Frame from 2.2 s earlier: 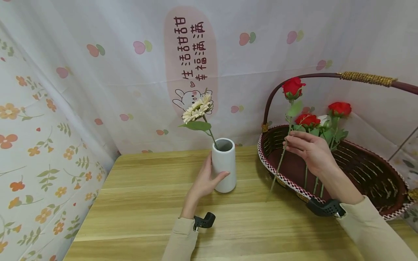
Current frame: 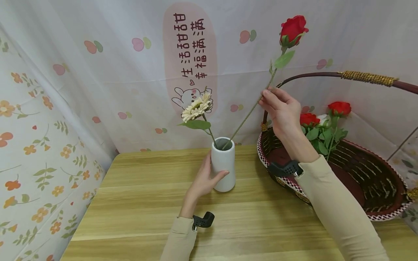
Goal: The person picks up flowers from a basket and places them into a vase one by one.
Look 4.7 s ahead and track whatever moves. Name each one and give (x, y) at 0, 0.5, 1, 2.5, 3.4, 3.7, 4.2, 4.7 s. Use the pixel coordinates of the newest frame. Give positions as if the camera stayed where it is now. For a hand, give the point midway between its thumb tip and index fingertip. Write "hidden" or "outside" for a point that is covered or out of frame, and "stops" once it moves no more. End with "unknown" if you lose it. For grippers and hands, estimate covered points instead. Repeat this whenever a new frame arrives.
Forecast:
small red rose: (271, 80) (259, 83) (245, 91) (226, 105) (218, 112) (217, 114) stops
right hand: (268, 90) (257, 96) (245, 107) (232, 127) (229, 134) (228, 135) (226, 139) (226, 139)

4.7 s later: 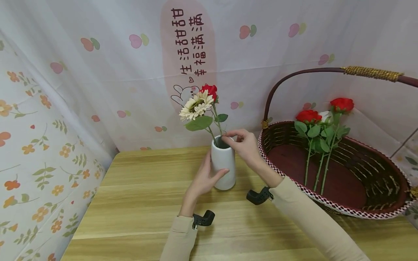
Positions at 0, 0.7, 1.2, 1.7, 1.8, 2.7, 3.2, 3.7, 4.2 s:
right hand: (226, 137) (229, 137) (236, 137) (248, 137) (251, 136) (281, 128) (302, 123) (322, 121) (338, 122)

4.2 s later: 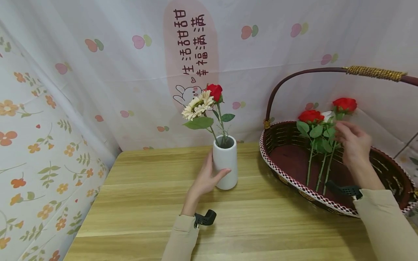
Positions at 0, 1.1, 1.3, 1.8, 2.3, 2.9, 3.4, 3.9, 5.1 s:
large red rose: (338, 130) (338, 130) (338, 130) (338, 130) (339, 134) (341, 133) (347, 130) (351, 125) (338, 118)
right hand: (340, 122) (350, 135) unknown

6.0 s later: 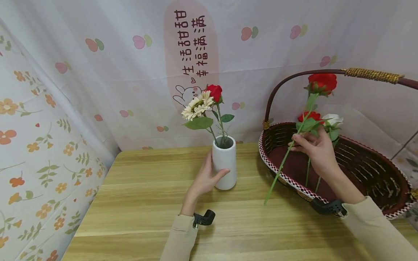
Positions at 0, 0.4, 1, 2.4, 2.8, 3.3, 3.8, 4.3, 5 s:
large red rose: (303, 122) (290, 123) (280, 117) (290, 74) (283, 74) (269, 82) (258, 89) (254, 92) (242, 104)
right hand: (302, 128) (292, 135) (281, 124) (286, 77) (278, 80) (262, 93) (251, 103) (247, 108) (238, 121)

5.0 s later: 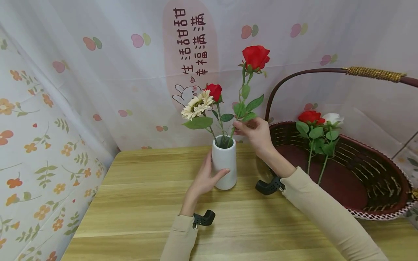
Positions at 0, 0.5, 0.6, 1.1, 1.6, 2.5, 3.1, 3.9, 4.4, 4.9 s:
large red rose: (242, 104) (238, 107) (238, 107) (235, 110) stops
right hand: (238, 121) (234, 127) (234, 128) (233, 130) (232, 132) (239, 136) (251, 138) (280, 131) (299, 127) (319, 126)

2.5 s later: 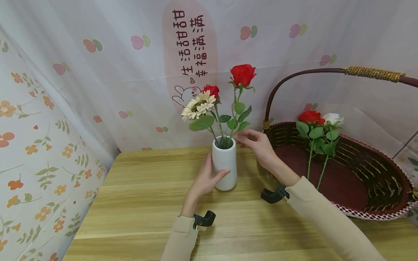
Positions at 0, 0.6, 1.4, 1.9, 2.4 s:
right hand: (238, 136) (251, 138) (280, 131) (298, 127) (319, 126)

